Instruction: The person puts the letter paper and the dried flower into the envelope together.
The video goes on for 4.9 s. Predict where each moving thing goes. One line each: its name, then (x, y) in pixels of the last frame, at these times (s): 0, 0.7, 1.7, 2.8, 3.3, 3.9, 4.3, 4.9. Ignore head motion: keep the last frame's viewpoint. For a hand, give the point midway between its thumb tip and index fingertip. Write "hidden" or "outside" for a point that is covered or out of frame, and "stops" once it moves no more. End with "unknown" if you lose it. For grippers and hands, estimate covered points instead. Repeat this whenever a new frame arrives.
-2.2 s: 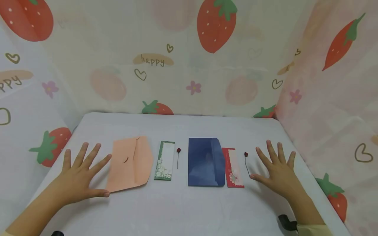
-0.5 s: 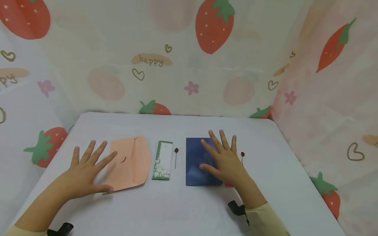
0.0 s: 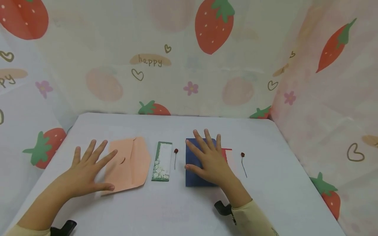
left hand: (120, 165) (129, 162) (135, 163) (136, 170) (133, 177) (132, 176) (132, 172) (131, 167)
right hand: (184, 151) (167, 155) (145, 157) (146, 169) unknown

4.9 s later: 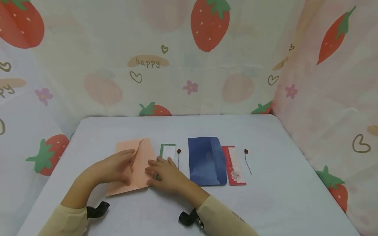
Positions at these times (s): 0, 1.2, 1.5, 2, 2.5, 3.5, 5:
right hand: (147, 172) (167, 163) (168, 164) (168, 165) (169, 165) (169, 159) (164, 158)

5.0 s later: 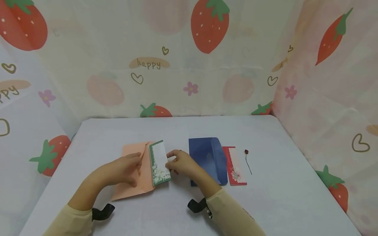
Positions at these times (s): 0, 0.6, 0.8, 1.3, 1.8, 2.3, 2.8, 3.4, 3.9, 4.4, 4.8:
peach envelope: (137, 170) (141, 172) (143, 173) (145, 174) (146, 174) (147, 174) (148, 174) (150, 175) stops
left hand: (140, 173) (144, 174) (145, 175) (148, 175) (149, 176) (150, 176) (151, 178) (153, 178) stops
right hand: (165, 158) (165, 156) (165, 156) (163, 157) (161, 157) (160, 159) (158, 162) stops

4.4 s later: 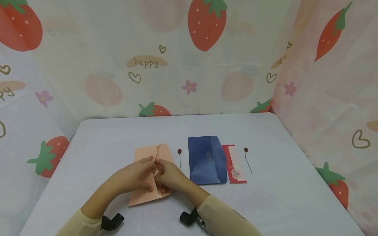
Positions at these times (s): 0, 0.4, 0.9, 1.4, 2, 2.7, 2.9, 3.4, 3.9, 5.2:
dried red flower: (180, 158) (180, 158) (180, 158) (180, 158) (178, 158) (178, 157) (179, 156) (171, 147) (168, 149) (157, 165)
right hand: (156, 167) (156, 164) (164, 161) (177, 155) (178, 158) (180, 158) (181, 157) (175, 151) (168, 155) (158, 167)

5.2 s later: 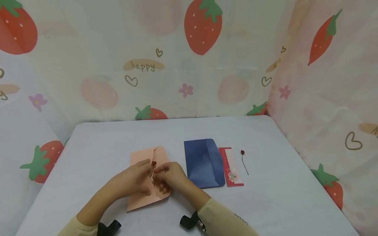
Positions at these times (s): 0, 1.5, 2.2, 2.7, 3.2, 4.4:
peach envelope: (148, 178) (151, 179) (151, 179) (151, 179) (148, 179) (140, 176)
right hand: (154, 171) (153, 175) (152, 178) (151, 176) (159, 171) (203, 155)

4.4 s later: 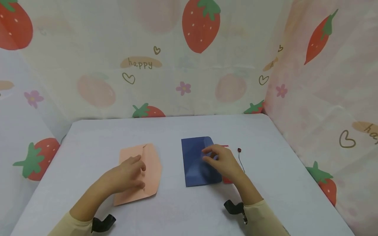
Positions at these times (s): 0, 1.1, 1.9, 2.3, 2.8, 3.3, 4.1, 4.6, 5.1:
dark blue envelope: (201, 161) (201, 161) (201, 161) (202, 161) (200, 164) (197, 165) stops
left hand: (145, 174) (181, 164) (201, 163) (205, 165) (205, 166) (199, 168) (195, 169) stops
right hand: (200, 153) (210, 156) (211, 160) (211, 161) (209, 164) (205, 166) (204, 168) (204, 168) (216, 159)

